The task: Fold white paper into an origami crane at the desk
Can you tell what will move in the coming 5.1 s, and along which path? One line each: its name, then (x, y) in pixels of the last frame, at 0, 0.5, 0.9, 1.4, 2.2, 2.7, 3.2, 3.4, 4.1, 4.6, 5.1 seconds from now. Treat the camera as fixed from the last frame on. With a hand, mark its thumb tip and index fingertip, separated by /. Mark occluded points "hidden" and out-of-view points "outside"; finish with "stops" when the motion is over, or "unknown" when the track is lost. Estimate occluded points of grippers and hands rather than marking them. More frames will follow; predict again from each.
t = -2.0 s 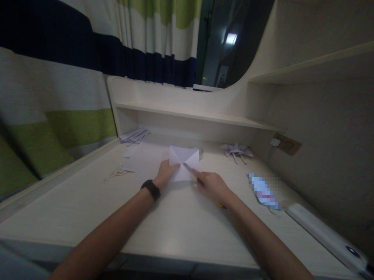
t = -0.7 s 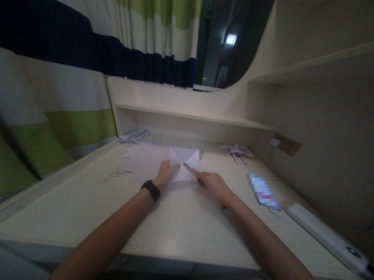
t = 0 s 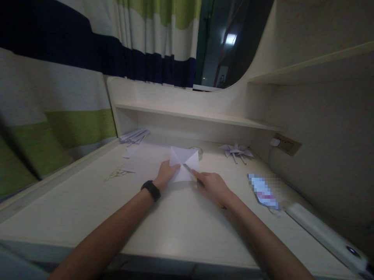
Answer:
creased white paper square: (184, 163) (185, 163) (182, 160) (184, 162) (185, 162) (184, 163) (185, 163) (186, 163) (185, 160) (192, 166) (195, 182)
yellow utility knife: (202, 184) (202, 187) (204, 180) (203, 179) (202, 179) (200, 180) (198, 181) (199, 181) (206, 183) (213, 182) (226, 197)
left hand: (181, 165)/(181, 163) (180, 164)/(180, 164) (178, 162)/(177, 161) (180, 164)/(180, 162) (180, 164)/(180, 163) (178, 165)/(179, 164) (179, 163)/(181, 162) (180, 161)/(182, 160) (179, 160)/(179, 163) (190, 168)/(194, 167) (185, 175)/(185, 171)
right hand: (200, 184)/(192, 170) (198, 184)/(190, 170) (201, 179)/(193, 165) (201, 178)/(193, 167) (202, 179)/(193, 167) (199, 182)/(191, 169) (198, 183)/(190, 169) (197, 182)/(190, 168) (199, 180)/(195, 164) (208, 183)/(206, 177) (209, 192)/(209, 185)

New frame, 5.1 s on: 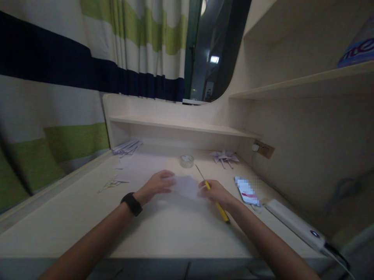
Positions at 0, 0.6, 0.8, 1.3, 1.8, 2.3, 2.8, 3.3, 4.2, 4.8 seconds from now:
creased white paper square: (186, 187) (188, 196) (188, 197) (189, 197) (191, 198) (192, 199) (193, 199) (192, 200) stops
yellow utility knife: (214, 198) (210, 206) (214, 206) (215, 201) (209, 202) (211, 202) (213, 205) (215, 206) stops
left hand: (176, 180)/(176, 177) (182, 202)/(187, 187) (182, 204)/(187, 193) (182, 205)/(186, 196) (191, 203)/(193, 193) (191, 202)/(191, 192) (192, 203)/(190, 190) (190, 202)/(190, 191) (185, 203)/(186, 192) unknown
right hand: (199, 195)/(199, 189) (195, 205)/(195, 199) (199, 199)/(201, 192) (210, 205)/(207, 200) (204, 207)/(200, 203) (205, 206)/(200, 203) (204, 210)/(199, 202) (203, 214)/(197, 210) (205, 214)/(198, 211) (206, 210)/(201, 206)

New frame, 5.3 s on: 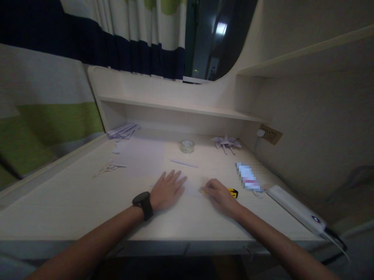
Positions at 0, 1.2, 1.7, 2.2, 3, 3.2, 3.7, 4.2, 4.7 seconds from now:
creased white paper square: (190, 187) (194, 189) (191, 186) (190, 169) (183, 176) (187, 176) (190, 183) (192, 186) (192, 187)
yellow utility knife: (215, 191) (223, 195) (224, 194) (229, 188) (225, 189) (222, 186) (218, 187) (216, 190) (220, 194)
left hand: (184, 188)/(187, 178) (186, 193)/(187, 176) (179, 193)/(177, 197) (181, 173)/(183, 173) (174, 180)/(172, 187) (176, 177)/(182, 164) (189, 184)/(190, 173) (191, 190)/(193, 177) (191, 189)/(193, 176)
right hand: (206, 195)/(201, 192) (218, 199)/(210, 199) (218, 199)/(210, 195) (226, 190)/(221, 180) (216, 185)/(212, 180) (213, 184)/(210, 181) (208, 186)/(204, 184) (205, 191)/(202, 189) (209, 194)/(205, 193)

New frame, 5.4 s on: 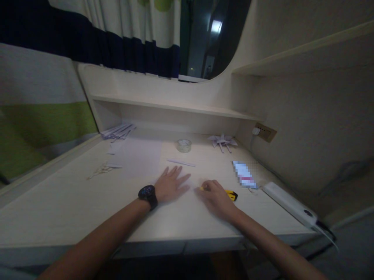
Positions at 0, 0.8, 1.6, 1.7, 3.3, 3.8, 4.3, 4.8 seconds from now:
creased white paper square: (189, 186) hidden hidden hidden (187, 187) (189, 186) (187, 181) (184, 174)
yellow utility knife: (215, 191) (214, 192) (214, 190) (214, 190) (230, 192) (222, 175) (216, 171) (217, 160)
right hand: (201, 197)/(194, 191) (203, 192)/(199, 190) (205, 192)/(200, 190) (205, 192)/(201, 191) (218, 186)/(215, 186) (216, 169)/(221, 169) (209, 159)/(212, 160) (187, 174)/(190, 181)

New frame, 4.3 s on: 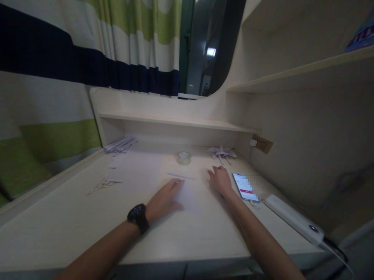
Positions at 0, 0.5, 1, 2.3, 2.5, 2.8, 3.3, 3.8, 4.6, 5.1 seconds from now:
creased white paper square: (186, 195) (184, 188) (181, 183) (182, 178) (182, 179) (183, 177) (183, 184) (182, 182) (181, 196) (180, 197)
yellow utility knife: (216, 184) (216, 173) stops
left hand: (180, 205)/(186, 182) (179, 192)/(183, 177) (170, 181)/(171, 179) (168, 177)/(167, 171) (168, 177)/(166, 171) (167, 175)/(167, 172) (168, 177)/(169, 177) (173, 185)/(180, 180) (177, 226)/(184, 202) (158, 211)/(164, 193)
right hand: (209, 172)/(212, 172) (187, 187)/(190, 195) (198, 178)/(188, 181) (197, 178)/(196, 172) (197, 177)/(197, 171) (199, 174)/(198, 171) (197, 179)/(196, 174) (192, 185)/(186, 182) (190, 228)/(182, 204) (207, 210)/(200, 196)

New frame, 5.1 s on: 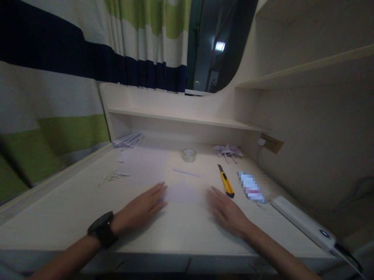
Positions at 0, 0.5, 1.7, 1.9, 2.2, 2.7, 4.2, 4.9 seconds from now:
creased white paper square: (186, 193) (188, 185) (188, 192) (188, 192) (187, 193) (192, 196) stops
yellow utility knife: (226, 182) (225, 179) (221, 199) (221, 199) (220, 199) (214, 201) (217, 204) (217, 204)
left hand: (164, 204)/(170, 188) (186, 186)/(186, 170) (180, 183)/(182, 175) (179, 183)/(181, 176) (182, 182)/(184, 174) (191, 201)/(194, 190) (188, 199)/(191, 187) (186, 198)/(188, 185)
right hand: (212, 207)/(206, 193) (220, 179)/(223, 174) (220, 201)/(210, 194) (220, 201)/(210, 195) (219, 202)/(210, 196) (207, 203)/(202, 200) (204, 211)/(199, 208) (203, 211)/(199, 210)

